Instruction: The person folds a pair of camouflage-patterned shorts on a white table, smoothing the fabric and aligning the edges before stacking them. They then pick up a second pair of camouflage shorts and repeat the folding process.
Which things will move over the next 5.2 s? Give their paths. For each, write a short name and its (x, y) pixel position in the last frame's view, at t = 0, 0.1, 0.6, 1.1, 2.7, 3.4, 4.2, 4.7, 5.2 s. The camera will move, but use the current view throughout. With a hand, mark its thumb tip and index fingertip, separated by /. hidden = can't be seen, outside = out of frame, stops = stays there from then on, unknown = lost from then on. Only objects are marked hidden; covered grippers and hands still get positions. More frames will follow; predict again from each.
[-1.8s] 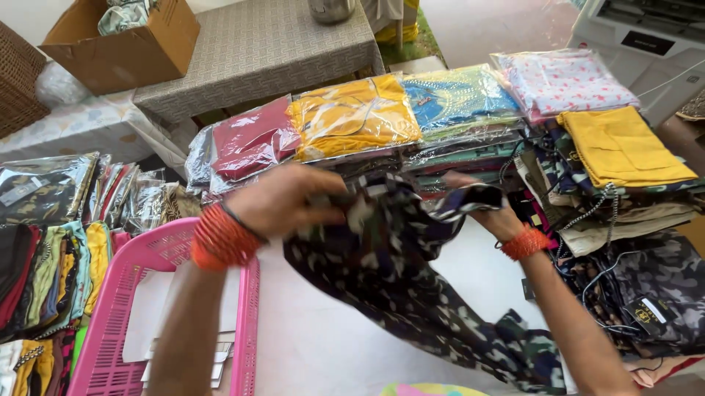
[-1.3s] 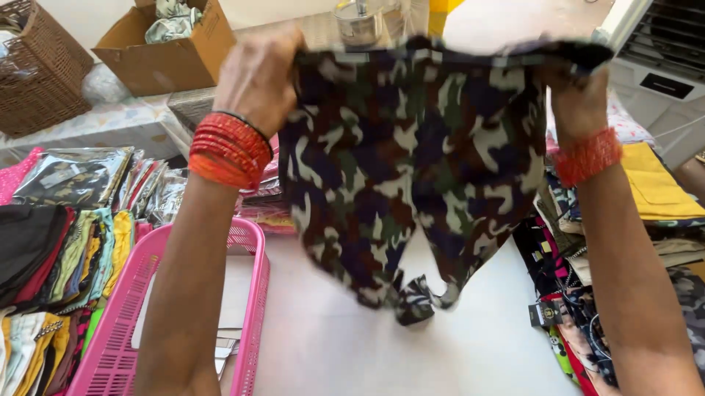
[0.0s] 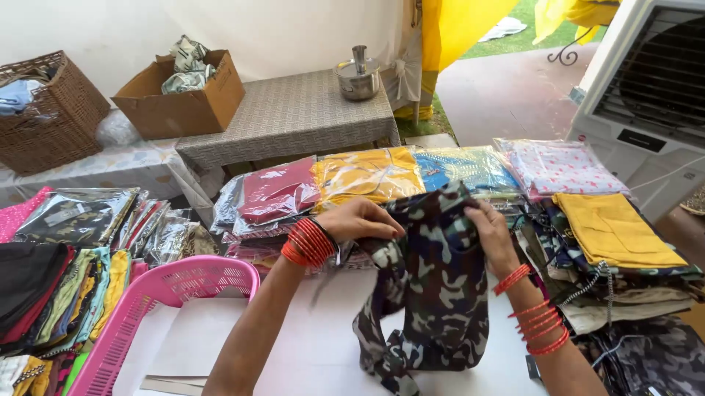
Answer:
green and navy camouflage pants: (435, 297) (426, 306) (415, 314) (425, 312) (380, 212) (330, 248) (389, 272) (417, 349) (411, 366)
left hand: (392, 234)/(400, 234) (401, 250)/(413, 243) (401, 249)/(416, 236) (415, 249)/(410, 232) unknown
right hand: (469, 209)/(458, 205) (454, 221)/(442, 217) (438, 255)/(432, 251) (449, 255)/(437, 238) outside outside (561, 315)/(555, 304) (589, 346)/(573, 329) (592, 389)/(577, 378)

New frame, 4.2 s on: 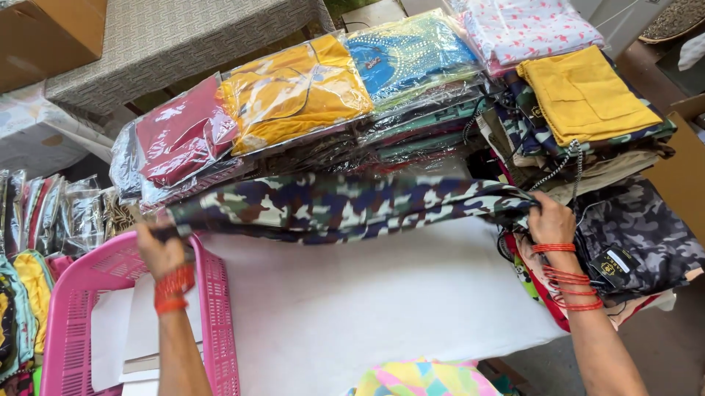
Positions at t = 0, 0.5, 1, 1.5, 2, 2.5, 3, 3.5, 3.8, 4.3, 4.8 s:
green and navy camouflage pants: (347, 207) (393, 271) (390, 285) (396, 300) (396, 297) (380, 299) (385, 302) (405, 302) (410, 300) (386, 252) (374, 246)
left hand: (172, 236)/(166, 229) (235, 349)/(230, 331) (237, 352)/(240, 344) (232, 340)/(233, 342) (300, 334)/(305, 319) (349, 347)/(346, 334) (345, 353)/(346, 345) (337, 294)/(338, 292) (340, 295)/(338, 275) (319, 242)/(318, 231) (380, 305)/(366, 284)
right hand: (535, 207)/(528, 196) (562, 231)/(546, 216) (563, 269)/(549, 262) (583, 322)/(568, 307) (569, 315)/(572, 298) (519, 308)/(542, 293) (542, 317)/(549, 303) (594, 305)/(598, 296) (593, 299)/(587, 283) (570, 255)/(564, 240) (511, 188)/(507, 180)

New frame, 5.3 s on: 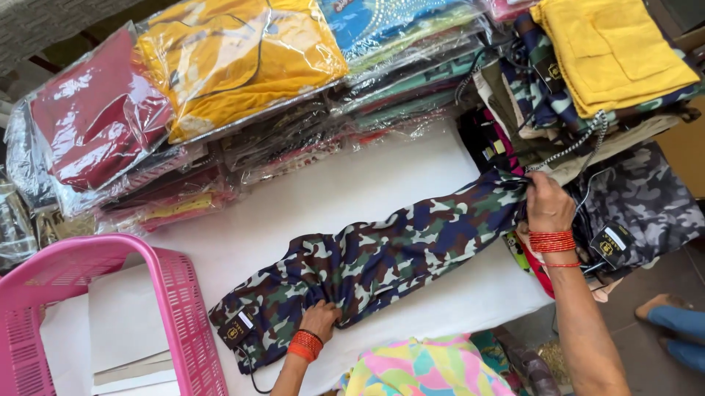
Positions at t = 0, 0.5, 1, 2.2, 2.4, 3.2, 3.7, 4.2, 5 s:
green and navy camouflage pants: (374, 262) (377, 254) (367, 269) (414, 265) (413, 266) (404, 271) (398, 277) (406, 269) (398, 276)
left hand: (329, 322)/(337, 319) (392, 288)/(395, 280) (497, 240)/(476, 220) (572, 211)/(556, 193) (577, 211)/(555, 198) (555, 218)/(546, 217) (549, 220)/(532, 221) (481, 246)/(478, 235) (235, 349)/(242, 360)
right hand: (531, 186)/(531, 174) (544, 204)/(546, 193) (510, 224)/(517, 214) (592, 200)/(603, 192) (584, 207)/(597, 190) (575, 238)/(577, 223) (566, 250)/(564, 244) (588, 248)/(591, 242) (604, 250)/(614, 249)

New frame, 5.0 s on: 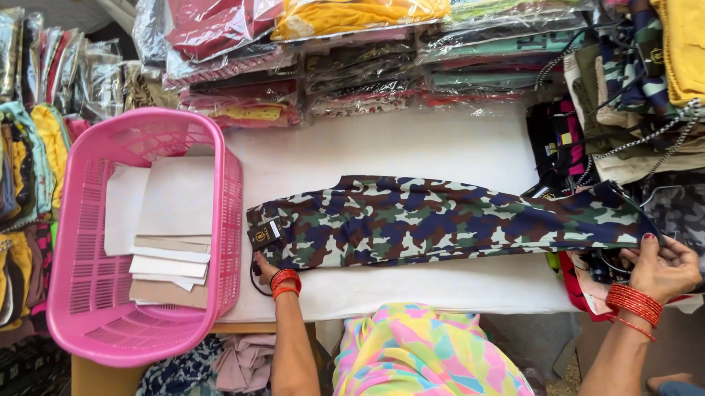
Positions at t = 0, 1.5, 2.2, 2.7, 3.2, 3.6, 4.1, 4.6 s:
green and navy camouflage pants: (430, 220) (430, 240) (433, 238) (429, 236) (427, 237) (429, 235) (431, 241) (433, 235)
left hand: (260, 251)/(262, 267) (347, 192)/(350, 180) (357, 193)/(350, 180) (353, 194)/(356, 184) (382, 201)/(382, 196) (401, 203)/(401, 198) (395, 213)/(400, 209) (385, 202)/(394, 194)
right hand: (650, 237)/(662, 239) (638, 259)/(649, 261) (642, 263)/(653, 265) (639, 260)/(650, 261) (623, 265)/(634, 258) (610, 259)/(620, 247) (617, 270)/(622, 258) (623, 258)/(625, 262)

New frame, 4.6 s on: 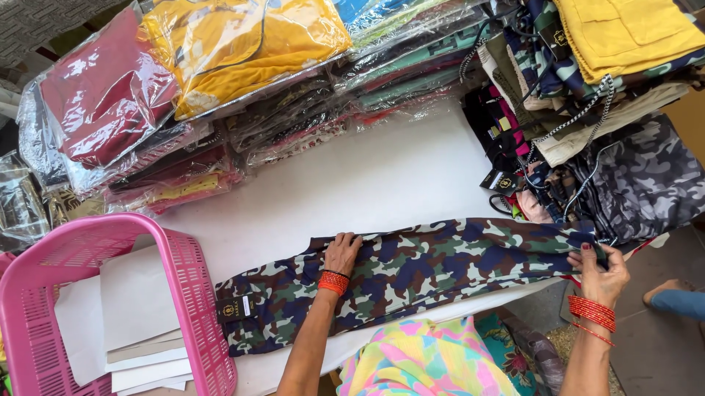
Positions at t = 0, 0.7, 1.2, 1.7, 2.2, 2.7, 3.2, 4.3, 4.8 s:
green and navy camouflage pants: (408, 270) (408, 271) (407, 263) (404, 267) (404, 267) (395, 269) (381, 274) (336, 291) (331, 295)
left hand: (351, 248)/(358, 237) (337, 244)/(334, 234) (328, 236)/(331, 228) (344, 265)/(352, 248) (332, 268)/(345, 247) (366, 274)/(360, 246) (368, 265)/(358, 241) (351, 270)/(343, 255) (364, 266)/(354, 245)
right hand: (588, 247)/(591, 249) (595, 254)/(603, 249) (593, 248)/(601, 247) (591, 255)/(594, 242) (578, 250)/(592, 244) (567, 253)/(579, 246) (496, 249)/(507, 241) (427, 281)/(432, 253) (415, 266)/(417, 238)

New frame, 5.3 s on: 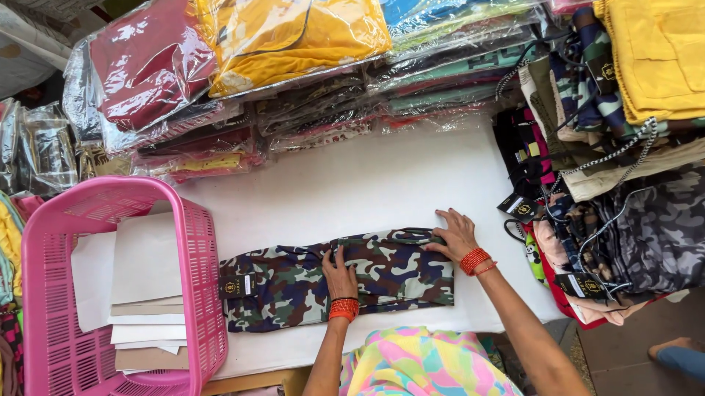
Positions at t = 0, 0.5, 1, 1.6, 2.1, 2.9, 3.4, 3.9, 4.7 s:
green and navy camouflage pants: (336, 279) (333, 283) (334, 275) (336, 271) (330, 274) (377, 267) (420, 263) (374, 271) (354, 267)
left hand: (353, 264)/(342, 246) (350, 272)/(333, 259) (314, 227)/(313, 224) (393, 275)/(384, 248) (350, 265)/(333, 248) (411, 282)/(397, 256) (450, 276)/(445, 261) (321, 274)/(337, 266) (307, 283)/(303, 274)
right hand: (425, 249)/(434, 239) (423, 247)/(432, 225) (418, 294)/(414, 270) (411, 280)/(410, 252) (447, 261)/(466, 246) (481, 242)/(492, 236) (514, 240)/(517, 235) (362, 293)/(358, 276) (393, 297)/(392, 271)

